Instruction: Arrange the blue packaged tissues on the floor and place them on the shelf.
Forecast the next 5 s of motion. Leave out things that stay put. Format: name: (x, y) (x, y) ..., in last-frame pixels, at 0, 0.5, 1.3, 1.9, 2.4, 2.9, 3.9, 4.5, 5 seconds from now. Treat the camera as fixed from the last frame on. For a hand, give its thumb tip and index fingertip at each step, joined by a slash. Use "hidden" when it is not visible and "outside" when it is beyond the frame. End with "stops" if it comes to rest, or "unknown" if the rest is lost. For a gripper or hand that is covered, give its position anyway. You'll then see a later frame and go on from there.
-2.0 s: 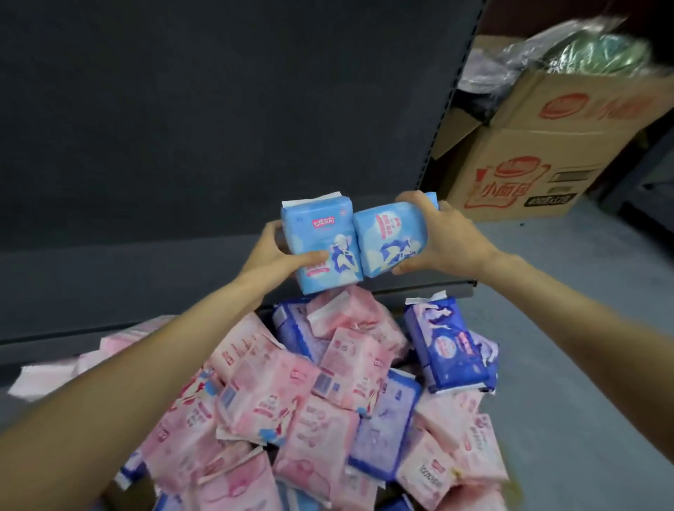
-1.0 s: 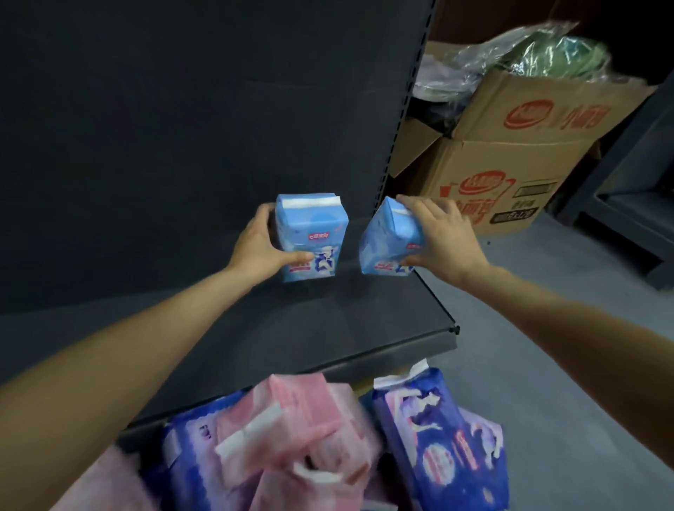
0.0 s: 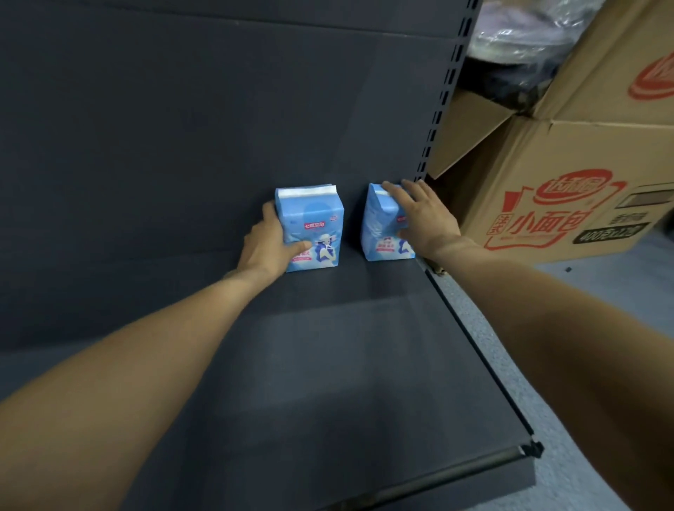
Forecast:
light blue tissue pack: (388, 223) (390, 220) (406, 221) stops
light blue tissue pack: hidden hidden outside outside outside outside (413, 331) (329, 266) (340, 269)
left hand: (308, 243)/(280, 212) (313, 219)/(275, 220) outside outside outside outside/(445, 462) (390, 338)/(360, 261) (321, 288)/(295, 210) (334, 288)/(308, 213)
right hand: (406, 231)/(390, 178) (389, 232)/(391, 176) outside outside outside outside/(539, 505) (455, 310)/(385, 262) (340, 266)/(353, 226) (355, 274)/(362, 221)

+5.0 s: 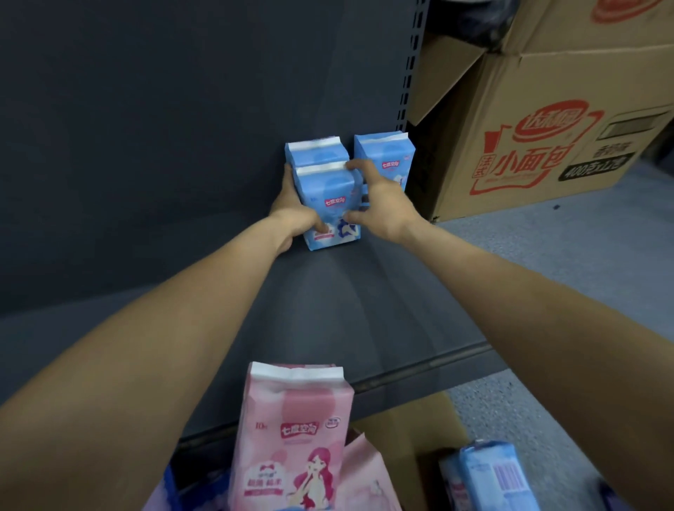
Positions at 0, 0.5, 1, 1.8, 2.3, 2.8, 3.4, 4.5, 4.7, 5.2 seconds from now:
light blue tissue pack: (493, 477) (493, 477) (505, 453) (439, 204) (408, 204) (400, 195) stops
left hand: (329, 230)/(300, 167) (367, 264)/(364, 248) (514, 462)/(522, 340) (443, 205)/(397, 149) (335, 209)/(323, 149) (308, 216)/(319, 158) (308, 390)/(326, 363) unknown
right hand: (346, 215)/(348, 167) (452, 387)/(456, 368) (508, 488)/(527, 385) (462, 234)/(497, 158) (423, 221)/(433, 172) (416, 205)/(447, 157) outside/(380, 482) unknown

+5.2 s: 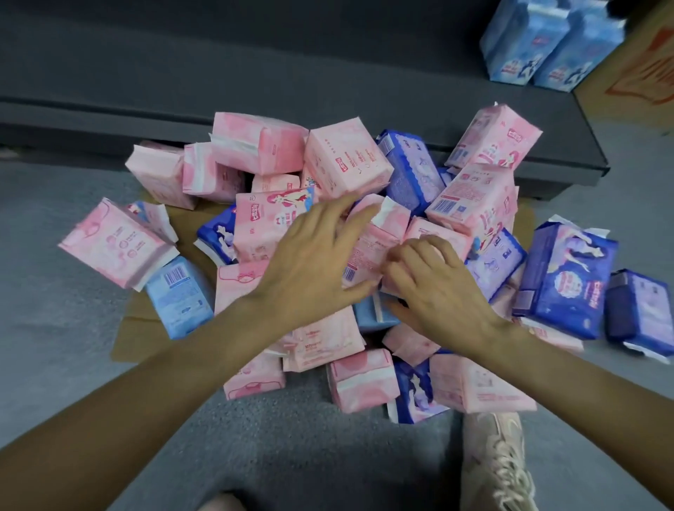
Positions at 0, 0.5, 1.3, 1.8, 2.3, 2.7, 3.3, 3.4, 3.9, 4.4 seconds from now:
light blue tissue pack: (374, 313) (374, 313) (375, 253) (270, 209) (238, 222) (249, 218) (534, 77) (614, 45) (654, 69) (612, 96)
light blue tissue pack: (180, 297) (180, 297) (180, 297) (180, 297) (173, 303) (162, 291) (413, 41) (490, 36) (592, 23) (544, 80)
pink tissue pack with mermaid picture: (371, 238) (343, 274) (309, 313) (301, 321) stops
pink tissue pack: (434, 244) (442, 252) (432, 265) (427, 272) stops
left hand: (373, 281)/(372, 208) (336, 279)/(359, 239) (309, 312)/(321, 258) (239, 254)/(225, 212) (168, 365)/(199, 296) (161, 320)/(155, 268) (386, 112)/(382, 22) (448, 98)/(465, 9) (587, 23)/outside (541, 83)/(532, 40)
right hand: (395, 286)/(395, 269) (457, 284)/(428, 270) (377, 280)/(372, 211) (286, 233)/(281, 160) (246, 251)/(242, 188) (258, 246)/(245, 200) (509, 94)/(521, 9) (578, 91)/outside (620, 119)/(636, 52) (598, 119)/(616, 57)

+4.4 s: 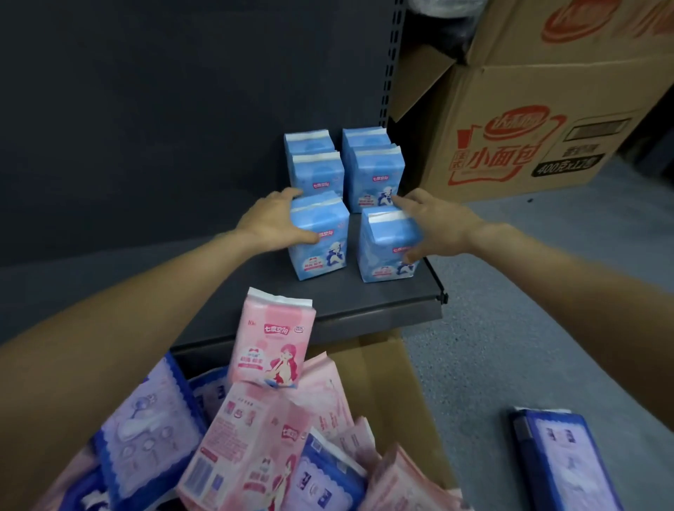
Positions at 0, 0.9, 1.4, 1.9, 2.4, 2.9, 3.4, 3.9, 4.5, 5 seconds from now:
light blue tissue pack: (388, 243) (383, 205) (391, 196) (386, 204) stops
light blue tissue pack: (318, 236) (320, 211) (328, 212) (321, 210) stops
dark blue tissue pack: (147, 432) (147, 432) (147, 432) (153, 423) (158, 420) (86, 435) (91, 468) (63, 469) outside hidden
left hand: (320, 237)/(303, 192) (328, 209)/(329, 161) (323, 207)/(314, 159) (122, 459)/(147, 354) (129, 500)/(193, 408) (69, 500)/(36, 360) (68, 454)/(57, 401) outside outside unknown
right hand: (397, 260)/(392, 190) (391, 207)/(390, 162) (377, 225)/(365, 194) (212, 476)/(224, 394) outside/(292, 480) outside/(322, 510) outside/(242, 500) outside/(167, 434) outside unknown

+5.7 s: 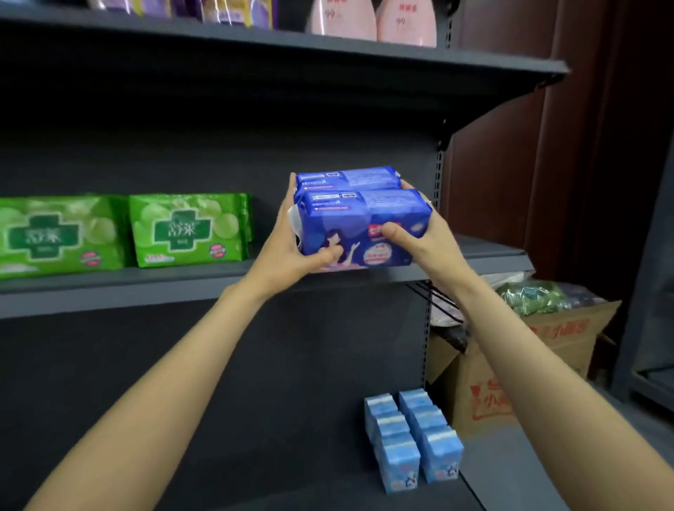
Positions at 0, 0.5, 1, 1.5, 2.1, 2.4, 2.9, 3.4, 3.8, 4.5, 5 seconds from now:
dark blue tissue pack: (345, 179) (337, 200) hidden hidden hidden hidden hidden hidden hidden hidden hidden
dark blue tissue pack: (361, 229) (338, 226) (322, 220) (324, 217) (330, 233) stops
left hand: (345, 247)/(306, 194) (321, 231)/(309, 192) (305, 218)/(308, 197) (312, 214)/(307, 208) (368, 329)/(372, 328) outside outside outside outside outside outside
right hand: (375, 227)/(395, 186) (349, 234)/(363, 192) (326, 222)/(318, 191) (341, 220)/(329, 199) (395, 374)/(393, 363) outside outside outside outside outside outside

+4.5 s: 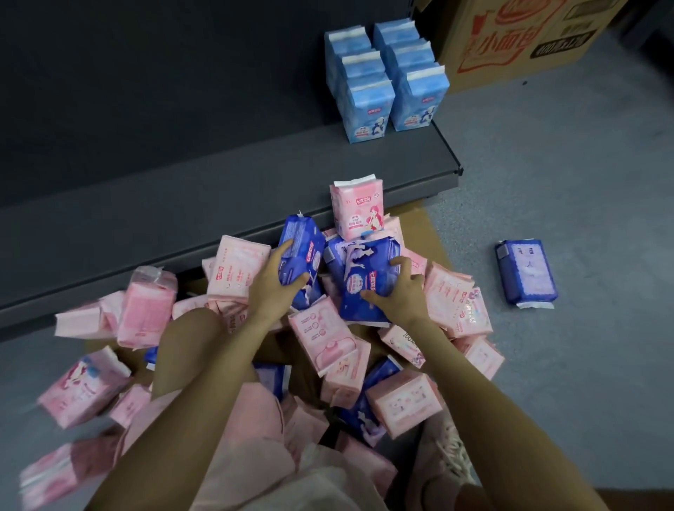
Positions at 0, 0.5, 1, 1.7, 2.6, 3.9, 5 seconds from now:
dark blue tissue pack: (301, 258) (323, 234) (353, 201) hidden hidden hidden hidden
dark blue tissue pack: (370, 279) (357, 276) (375, 254) hidden hidden hidden hidden
dark blue tissue pack: (335, 256) (335, 256) (335, 256) (335, 256) (335, 256) (335, 256) (378, 301)
pink tissue pack with girl picture: (356, 256) (356, 256) (356, 256) (356, 256) (356, 256) (356, 256) (409, 269)
left hand: (306, 272)/(291, 240) (318, 270)/(327, 224) (353, 283)/(357, 193) unknown
right hand: (363, 291)/(390, 265) (388, 277)/(361, 239) (395, 257)/(394, 188) unknown

